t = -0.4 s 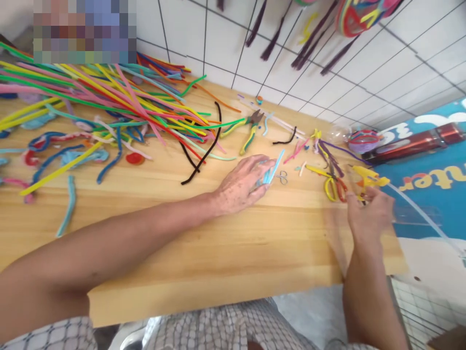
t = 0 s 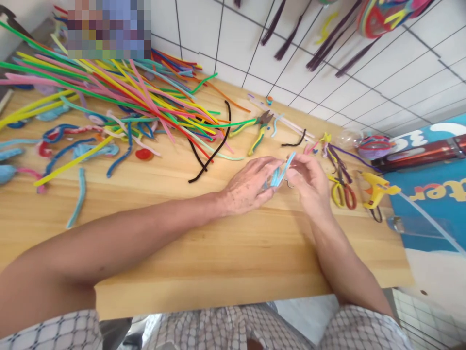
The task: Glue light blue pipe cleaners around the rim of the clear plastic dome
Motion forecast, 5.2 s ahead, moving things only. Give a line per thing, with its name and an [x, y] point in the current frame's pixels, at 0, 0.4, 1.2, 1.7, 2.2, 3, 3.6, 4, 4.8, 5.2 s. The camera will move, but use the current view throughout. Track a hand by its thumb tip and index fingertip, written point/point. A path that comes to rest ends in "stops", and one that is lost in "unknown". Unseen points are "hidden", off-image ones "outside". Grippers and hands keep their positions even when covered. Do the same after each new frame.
left hand: [272, 190]/[288, 164] [273, 190]/[285, 163] [275, 189]/[286, 161] [275, 190]/[288, 162] [273, 189]/[285, 161] [275, 187]/[283, 161] [274, 187]/[279, 162] [272, 187]/[279, 165] [271, 187]/[277, 163] [270, 186]/[276, 161]
right hand: [285, 170]/[288, 157] [284, 172]/[293, 156] [281, 171]/[281, 164] [280, 171]/[279, 166] [281, 173]/[277, 166] [274, 175]/[276, 167] stops

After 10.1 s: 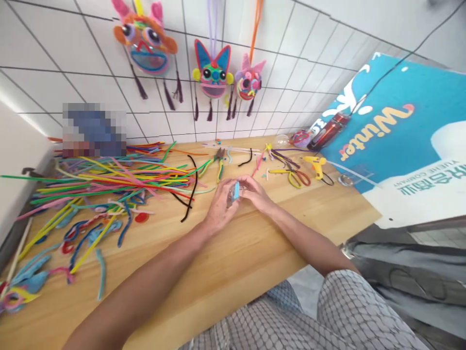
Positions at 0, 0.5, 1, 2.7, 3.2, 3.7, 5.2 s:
yellow hot glue gun: [317, 163] [317, 163] [317, 163] [315, 165] [312, 163] hidden [269, 177]
right hand: [237, 193]/[236, 182] [235, 191]/[230, 182] [265, 182]/[262, 180] [309, 161]/[315, 158] [309, 166]/[315, 166] unknown

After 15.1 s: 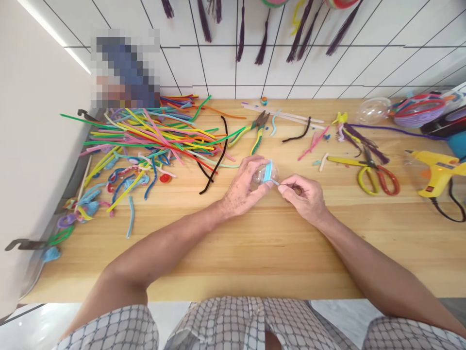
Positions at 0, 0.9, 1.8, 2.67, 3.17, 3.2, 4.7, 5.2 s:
clear plastic dome with light blue pipe cleaner rim: [267, 173] [266, 174] [268, 174] [267, 172] [267, 174] [267, 174] [271, 182] [262, 169]
small metal scissors: [287, 187] [301, 174] [301, 174] [301, 174] [301, 174] [301, 174] [301, 174] hidden
left hand: [272, 185]/[271, 163] [271, 187]/[269, 164] [271, 188]/[270, 163] [270, 184]/[267, 161] [271, 187]/[268, 162] [271, 187]/[268, 162] [273, 198]/[278, 168] [253, 158]/[266, 159]
right hand: [277, 186]/[282, 192] [266, 192]/[275, 166] [267, 193]/[276, 167] [266, 191]/[275, 166] [267, 193]/[275, 167] [266, 193]/[275, 167] [267, 197]/[274, 169] [273, 195]/[284, 163]

